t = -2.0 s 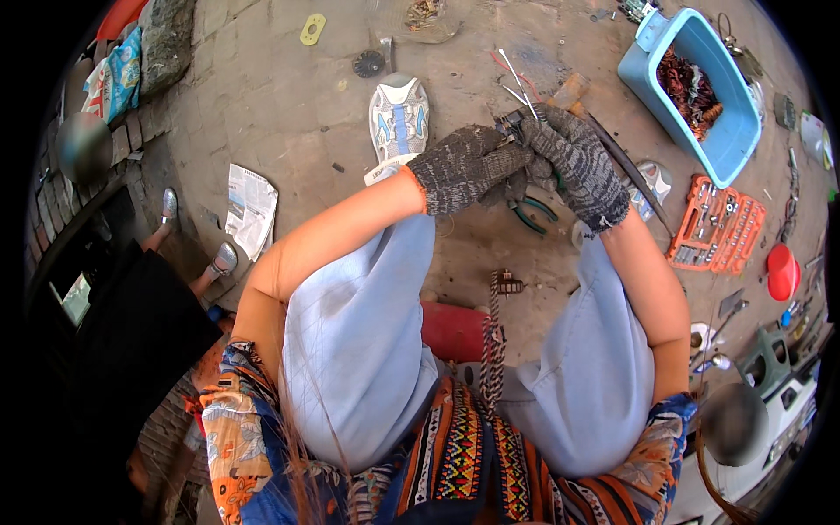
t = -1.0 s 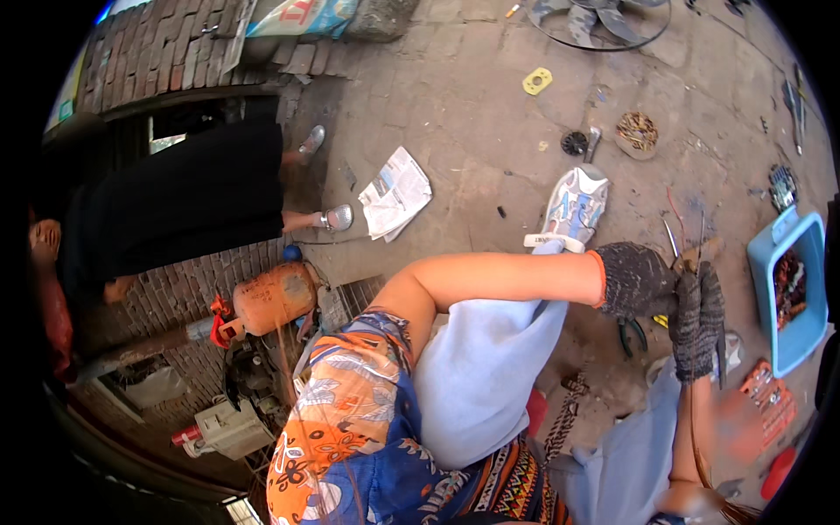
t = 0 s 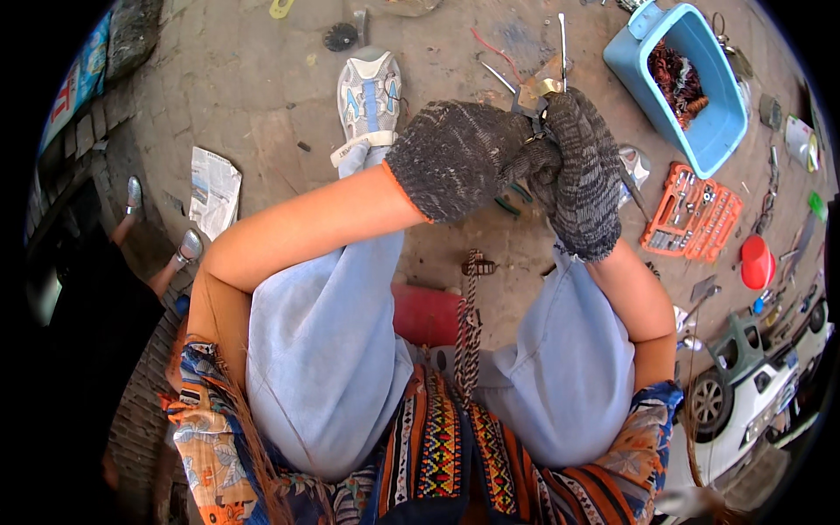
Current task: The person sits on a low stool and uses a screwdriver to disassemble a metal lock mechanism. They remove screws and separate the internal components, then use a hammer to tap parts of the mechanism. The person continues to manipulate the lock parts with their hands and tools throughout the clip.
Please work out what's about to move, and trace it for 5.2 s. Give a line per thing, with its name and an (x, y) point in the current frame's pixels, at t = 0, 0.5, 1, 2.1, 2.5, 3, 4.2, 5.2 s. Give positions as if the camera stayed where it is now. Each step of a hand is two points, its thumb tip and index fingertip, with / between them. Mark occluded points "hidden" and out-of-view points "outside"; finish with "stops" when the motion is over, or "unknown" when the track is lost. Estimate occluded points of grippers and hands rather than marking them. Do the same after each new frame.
black and brass lock mechanism with coiled wire: (541, 108) (542, 95) (545, 112) (541, 110) (535, 120) (541, 121) (541, 139) (496, 107)
green-handled screwdriver: (564, 81) (582, 109) (596, 100) (589, 110) (571, 120) (551, 126) (580, 127) (533, 100)
left hand: (516, 165)/(531, 146) (520, 144)/(547, 126) (533, 139)/(534, 97) (517, 122)/(533, 67) (519, 122)/(534, 63) (521, 124)/(533, 88) (512, 143)/(538, 108) (486, 70)/(520, 96)
right hand: (524, 160)/(535, 101) (562, 133)/(554, 98) (559, 135)/(559, 98) (525, 146)/(555, 102) (511, 154)/(546, 105) (515, 161)/(541, 112) (537, 177)/(539, 125) (505, 133)/(532, 90)

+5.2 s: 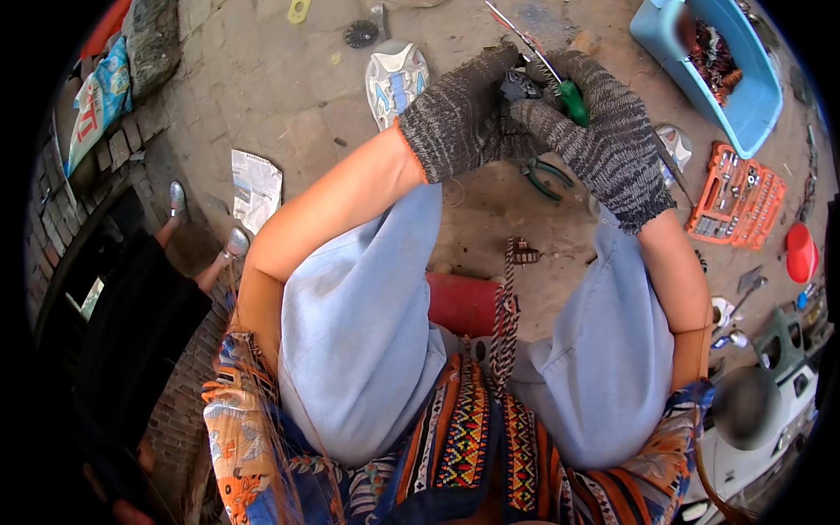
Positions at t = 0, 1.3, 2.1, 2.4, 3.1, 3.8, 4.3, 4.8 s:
black and brass lock mechanism with coiled wire: (517, 87) (470, 63) (473, 71) (474, 79) (467, 64) (457, 69) (456, 83) (457, 90)
green-handled screwdriver: (554, 76) (545, 101) (538, 98) (523, 92) (504, 75) (486, 75) (468, 89) (465, 98)
left hand: (501, 49)/(541, 73) (468, 31)/(518, 59) (470, 40)/(503, 65) (466, 46)/(496, 68) (463, 35)/(501, 61) (455, 40)/(488, 63) (448, 61)/(467, 72) (446, 69)/(460, 84)
right hand: (527, 113)/(552, 66) (553, 117)/(553, 91) (550, 114)/(545, 90) (560, 132)/(539, 97) (546, 116)/(531, 81) (529, 120)/(516, 88) (499, 120)/(487, 97) (490, 134)/(484, 112)

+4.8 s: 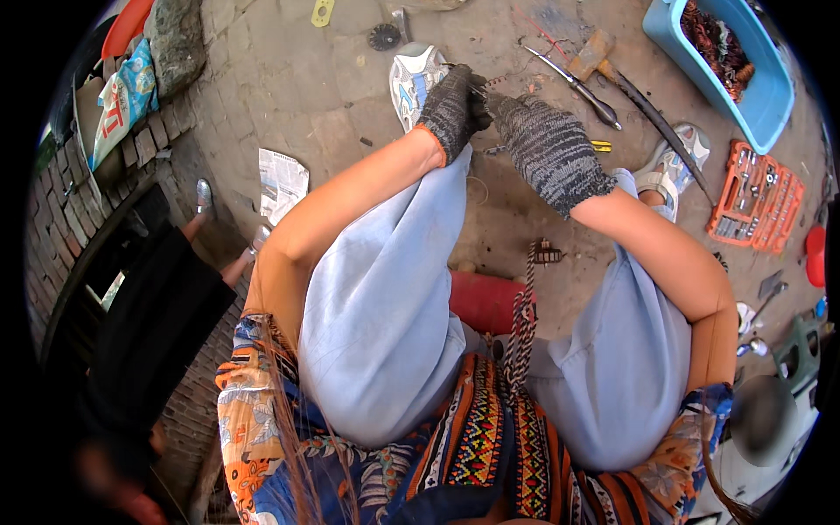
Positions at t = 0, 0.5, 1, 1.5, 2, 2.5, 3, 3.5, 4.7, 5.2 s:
black and brass lock mechanism with coiled wire: (478, 89) (464, 105) (463, 105) (459, 111) (465, 116) (466, 112) (474, 98) (449, 96) hidden hidden
green-handled screwdriver: (484, 97) (490, 111) (480, 109) (478, 114) (493, 119) (495, 111) (497, 105) (469, 103) hidden hidden
left hand: (466, 69)/(481, 84) (458, 84)/(476, 97) (461, 83)/(477, 90) (457, 97)/(474, 99) (464, 98)/(481, 103) (463, 93)/(476, 104) (473, 80)/(485, 77) (436, 78)/(463, 61) (476, 51)/(476, 39) (461, 51)/(462, 28)
right hand: (510, 131)/(504, 110) (498, 135)/(485, 108) (497, 112)/(483, 97) (484, 113)/(480, 120) (502, 117)/(494, 129) (503, 122)/(497, 109) (510, 122)/(515, 108) (510, 138)/(501, 115) (521, 103)/(517, 97) (442, 60)/(441, 39)

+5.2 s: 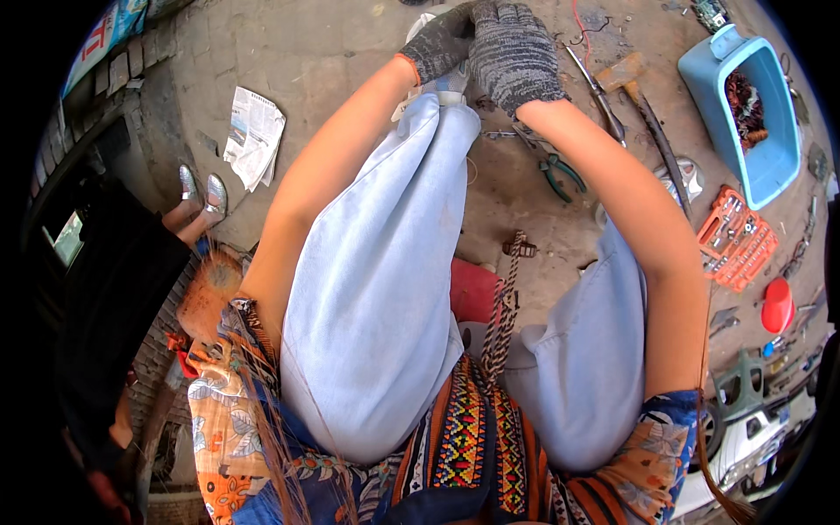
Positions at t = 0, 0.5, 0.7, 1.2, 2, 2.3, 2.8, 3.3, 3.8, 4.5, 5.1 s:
black and brass lock mechanism with coiled wire: hidden hidden hidden (506, 67) hidden hidden hidden hidden hidden (594, 61) (614, 93)
green-handled screwdriver: hidden (503, 60) (487, 54) (471, 66) (497, 90) (491, 90) (493, 85) (493, 84) (492, 84) (517, 26) (545, 63)
rusty hammer with long dark handle: (651, 121) (651, 121) (651, 121) (648, 116) (549, 182) (533, 194) (545, 194) (538, 132) (556, 158) (689, 147) (689, 147)
left hand: (497, 29)/(503, 7) (518, 77)/(525, 59) (512, 65)/(519, 57) (493, 71)/(503, 63) (502, 97)/(522, 83) (494, 103)/(520, 83) (502, 93)/(523, 76) (506, 95)/(529, 79) (505, 92)/(524, 76) outside/(538, 2) (534, 38)/(541, 21)
right hand: (479, 32)/(483, 11) (528, 32)/(533, 12) (595, 103)/(601, 95) (633, 119)/(650, 122) (553, 200)/(571, 165) (549, 196)/(559, 165) (559, 187)/(565, 157) (552, 163)/(562, 147) (567, 180)/(582, 163) (653, 141)/(680, 126) (585, 120)/(628, 71)

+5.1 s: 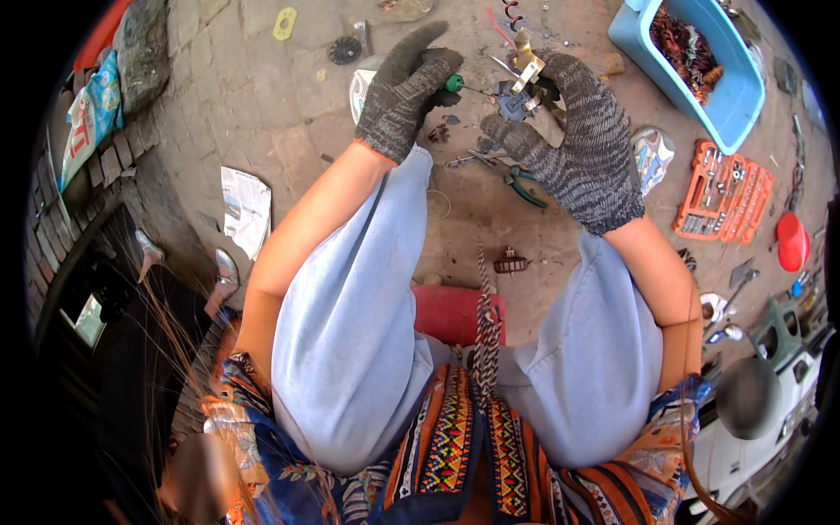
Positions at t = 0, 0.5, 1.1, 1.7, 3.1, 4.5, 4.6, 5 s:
black and brass lock mechanism with coiled wire: (520, 92) (524, 142) (523, 152) (565, 127) (612, 87) (572, 121) (567, 99) (553, 94)
green-handled screwdriver: (462, 85) (467, 132) (464, 150) (494, 146) (559, 116) hidden hidden hidden
left hand: (441, 67)/(448, 46) (473, 143)/(476, 115) (472, 171)/(478, 151) (478, 164)/(490, 147) (526, 157)/(551, 133) (553, 138)/(571, 105) (537, 120)/(551, 94) (519, 112)/(535, 88)
right hand: (498, 130)/(527, 65) (500, 185)/(517, 102) (492, 200)/(508, 110) (568, 136)/(541, 103) (600, 52)/(586, 79) (572, 99)/(528, 84) (587, 67)/(528, 84) (603, 94)/(580, 89)

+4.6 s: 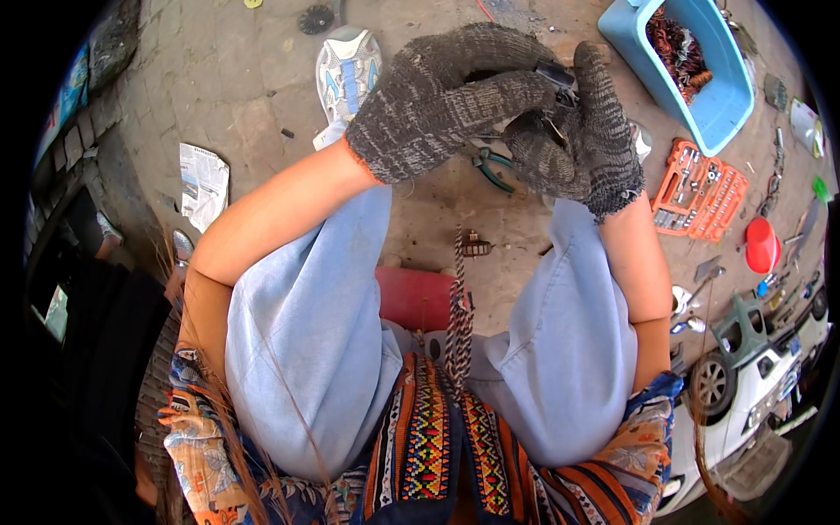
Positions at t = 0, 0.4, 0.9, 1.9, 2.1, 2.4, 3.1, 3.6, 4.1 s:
black and brass lock mechanism with coiled wire: (556, 84) (544, 78) (544, 83) (540, 130) (538, 133) (500, 152) (504, 140) (516, 149) (529, 159)
left hand: (524, 103)/(543, 78) (507, 93)/(526, 69) (504, 107)/(529, 76) (522, 161)/(527, 118) (517, 169)/(521, 124) (487, 173)/(489, 123) (480, 165)/(492, 116) (484, 176)/(488, 133) (482, 175)/(511, 133)
right hand: (581, 54)/(513, 65) (599, 84)/(573, 76) (573, 107)/(557, 92) (543, 160)/(542, 106) (544, 159)/(537, 106) (522, 184)/(502, 127) (511, 127)/(514, 83) (515, 184)/(513, 114) (509, 195)/(514, 123)

